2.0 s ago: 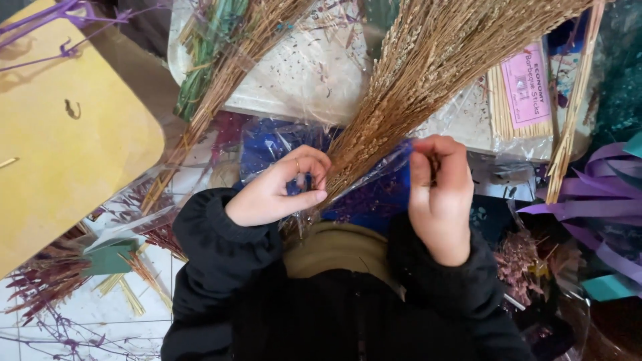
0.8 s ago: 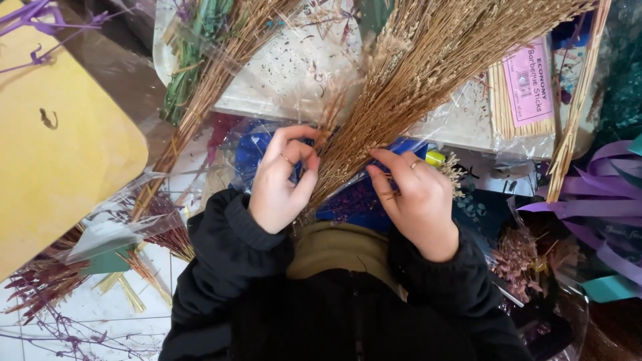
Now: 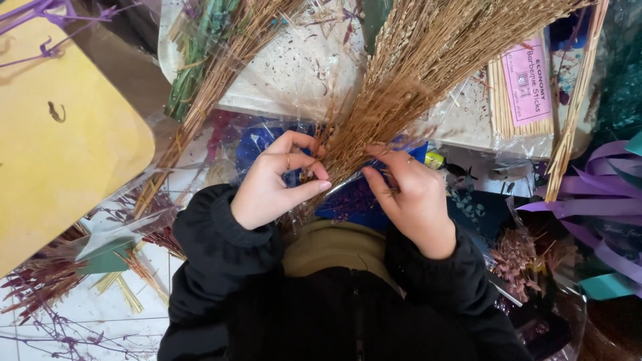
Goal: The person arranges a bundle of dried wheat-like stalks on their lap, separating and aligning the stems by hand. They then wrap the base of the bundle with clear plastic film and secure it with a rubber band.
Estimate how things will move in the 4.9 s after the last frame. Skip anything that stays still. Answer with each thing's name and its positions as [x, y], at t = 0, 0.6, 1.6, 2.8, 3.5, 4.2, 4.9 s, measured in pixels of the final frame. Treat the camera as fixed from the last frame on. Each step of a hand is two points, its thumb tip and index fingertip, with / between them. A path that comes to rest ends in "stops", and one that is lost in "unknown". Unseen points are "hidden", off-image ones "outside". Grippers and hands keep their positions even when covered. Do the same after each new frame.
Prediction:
large bundle of dried golden stalks in clear film: [413, 72] [416, 74] [415, 76] [410, 78] [412, 76] [437, 52] [450, 50]
small bunch of dried golden sprigs: [431, 175] [389, 202] [385, 186] [410, 181] [423, 176] [482, 140] [505, 144]
left hand: [329, 184]/[325, 175] [337, 195]/[333, 187] [328, 185]/[325, 179] [325, 171]/[324, 170] [323, 165]/[323, 171] [357, 157]/[343, 148] [332, 138]/[314, 107]
right hand: [365, 168]/[370, 154] [379, 187]/[379, 176] [350, 184]/[356, 187] [315, 193]/[317, 184] [334, 174]/[342, 173] [398, 146]/[394, 129] [416, 134]/[418, 119]

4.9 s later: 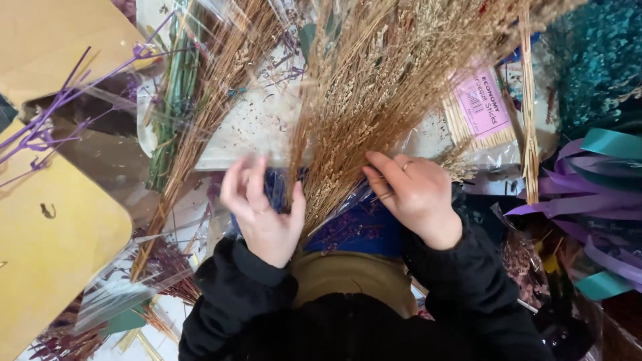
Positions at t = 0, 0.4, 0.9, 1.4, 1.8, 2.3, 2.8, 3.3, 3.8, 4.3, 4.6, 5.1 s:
large bundle of dried golden stalks in clear film: [381, 90] [375, 85] [386, 88] [367, 91] [396, 106] [397, 104] [379, 108] [375, 108] [374, 107] [359, 104] stops
small bunch of dried golden sprigs: [449, 165] [450, 167] [451, 173] [443, 168] [454, 173] [449, 173] [445, 164] [443, 163] [438, 160] [394, 201] [397, 204] [333, 236]
left hand: [294, 182]/[267, 162] [317, 160]/[325, 160] [321, 168]/[309, 155] [299, 183]/[298, 183] [284, 169]/[279, 153] [307, 184]/[310, 188] [308, 202]/[305, 194] [300, 209]/[296, 206] [292, 214]/[289, 210] [292, 200]/[286, 207] [284, 202]/[279, 208] [296, 224]/[291, 223]
right hand: [369, 167]/[368, 153] [362, 167]/[354, 146] [370, 168]/[367, 152] [350, 165]/[353, 148] [367, 167]/[373, 159] [367, 170]/[374, 168] [365, 163]/[375, 167] [364, 164]/[369, 162] [364, 161]/[368, 157] [318, 212]/[313, 184] [323, 200]/[331, 147] [311, 245]/[299, 222]

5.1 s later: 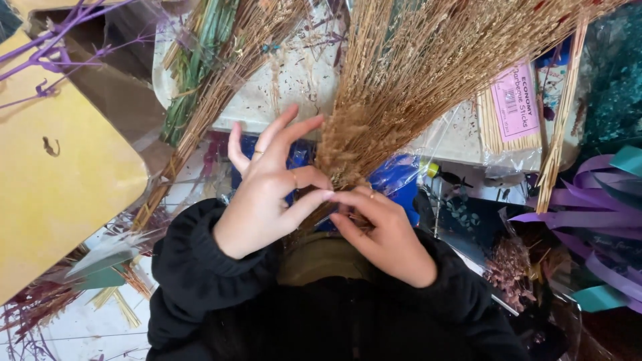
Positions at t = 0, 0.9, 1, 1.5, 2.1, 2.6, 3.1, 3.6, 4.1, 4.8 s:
large bundle of dried golden stalks in clear film: [406, 80] [418, 78] [421, 77] [430, 73] [430, 76] [430, 80] [431, 79] [428, 79] [426, 83] [434, 83]
small bunch of dried golden sprigs: [361, 216] [451, 191] [459, 190] [471, 195] [544, 200] [543, 198] [503, 183] [470, 171] [449, 177] [468, 183]
left hand: [329, 197]/[323, 195] [365, 206]/[361, 182] [372, 209]/[370, 185] [382, 211]/[385, 196] [365, 197]/[370, 189] [366, 193]/[372, 187] [377, 196]/[379, 190] [320, 146]/[277, 93] [345, 181]/[332, 174] [328, 155]/[310, 135]
right hand: [336, 221]/[327, 197] [426, 179]/[433, 176] [452, 173]/[462, 168] [482, 179]/[487, 172] [442, 188]/[442, 167] [438, 196]/[429, 175] [447, 159]/[444, 160] [468, 149]/[460, 157] [421, 156]/[426, 159] [374, 171]/[374, 163]

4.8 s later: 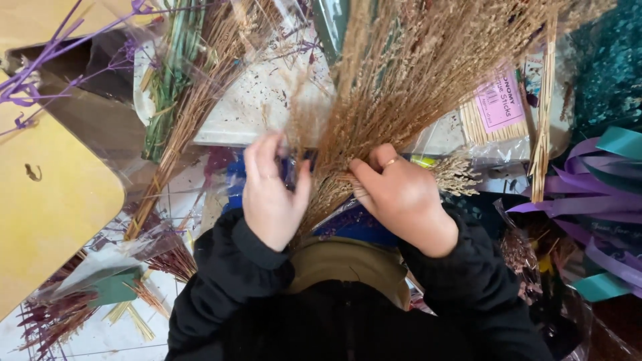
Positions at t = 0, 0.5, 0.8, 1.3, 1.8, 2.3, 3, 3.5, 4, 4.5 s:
large bundle of dried golden stalks in clear film: [406, 80] [431, 93] [440, 104] [439, 105] [431, 94] [459, 102] [434, 98] [425, 89] [422, 92] [428, 94]
small bunch of dried golden sprigs: [446, 178] [450, 173] [450, 177] [449, 179] [446, 176] [449, 185] [444, 181] [462, 183] hidden hidden
left hand: [307, 160]/[285, 142] [326, 171]/[326, 175] [319, 166]/[309, 158] [291, 173]/[281, 139] [320, 183]/[327, 157] [318, 197]/[323, 186] [341, 220]/[310, 205] [345, 197]/[327, 185] [325, 199]/[319, 196] [318, 198]/[317, 191]
right hand: [353, 172]/[354, 164] [362, 185]/[369, 181] [367, 194]/[373, 187] [368, 193]/[373, 187] [363, 195]/[368, 186] [361, 180]/[353, 182] [392, 198]/[383, 188] [402, 166]/[384, 159] [452, 182]/[423, 155] [342, 213]/[321, 198]

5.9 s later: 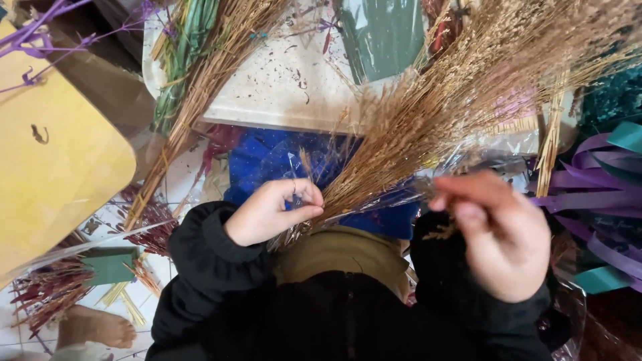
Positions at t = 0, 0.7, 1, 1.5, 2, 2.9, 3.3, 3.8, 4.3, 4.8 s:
large bundle of dried golden stalks in clear film: [446, 100] [451, 107] [456, 109] [455, 103] [460, 109] [458, 109] [455, 108] [452, 107] [444, 102] [447, 100]
small bunch of dried golden sprigs: [443, 216] [440, 206] [413, 201] [415, 213] [422, 215] [433, 218] [435, 218] [434, 189] [457, 205] [485, 182]
left hand: [316, 211]/[318, 208] [310, 223]/[308, 211] [312, 221]/[306, 208] [316, 224]/[311, 210] [336, 235]/[328, 215] [331, 206]/[327, 202] [315, 202]/[318, 203] [319, 207]/[324, 209] [310, 205]/[316, 203] [306, 199]/[310, 196]
right hand: [459, 198]/[449, 175] [339, 237]/[319, 211] [326, 219]/[322, 218] [322, 219]/[327, 217] [419, 198]/[413, 184] [357, 222]/[353, 201] [357, 216]/[354, 197] [395, 188]/[419, 129] [443, 198]/[476, 131] [382, 185]/[389, 176]

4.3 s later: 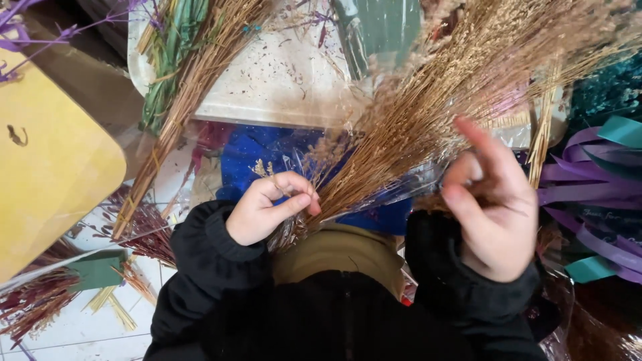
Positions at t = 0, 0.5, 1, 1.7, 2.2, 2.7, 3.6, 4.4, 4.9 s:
small bunch of dried golden sprigs: [456, 199] [484, 175] [428, 154] [502, 147] [538, 152] [521, 143] [524, 165] [380, 203] [379, 189]
left hand: [307, 201]/[313, 199] [303, 195]/[307, 192] [306, 201]/[320, 196] [308, 203]/[314, 197] [291, 214]/[309, 194] [306, 213]/[304, 206] [290, 216]/[285, 206] stops
right hand: [442, 192]/[475, 123] [380, 179]/[387, 170] [345, 177]/[328, 168] [391, 125]/[384, 129] [434, 154]/[418, 150] [417, 172]/[411, 174] [407, 181]/[401, 166] [289, 209]/[281, 201] [285, 213]/[297, 209]

